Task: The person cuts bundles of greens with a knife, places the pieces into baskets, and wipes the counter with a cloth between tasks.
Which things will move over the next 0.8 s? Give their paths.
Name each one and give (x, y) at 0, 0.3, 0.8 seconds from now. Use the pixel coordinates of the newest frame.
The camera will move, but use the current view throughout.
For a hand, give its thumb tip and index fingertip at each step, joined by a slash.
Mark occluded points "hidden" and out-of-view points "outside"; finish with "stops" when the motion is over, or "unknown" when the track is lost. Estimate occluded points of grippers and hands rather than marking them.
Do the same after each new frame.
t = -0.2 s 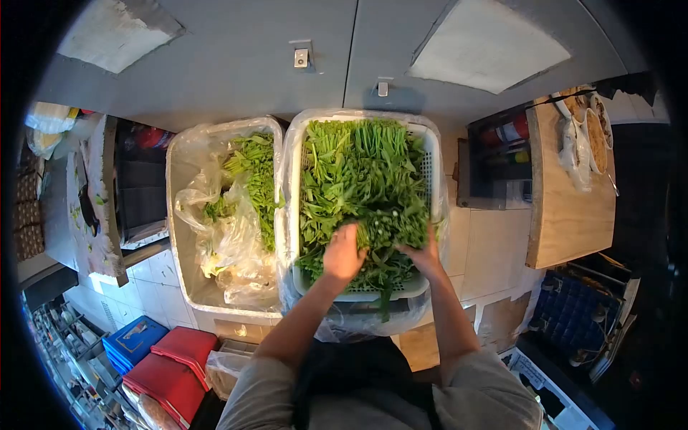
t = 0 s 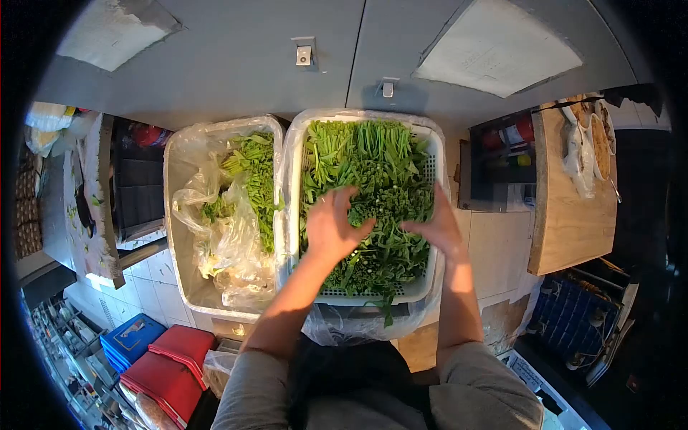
left hand: (366, 221)/(351, 190) (360, 211)/(354, 195) (321, 221)/(295, 199)
right hand: (402, 221)/(436, 178) (379, 162)/(398, 143) (428, 193)/(446, 175)

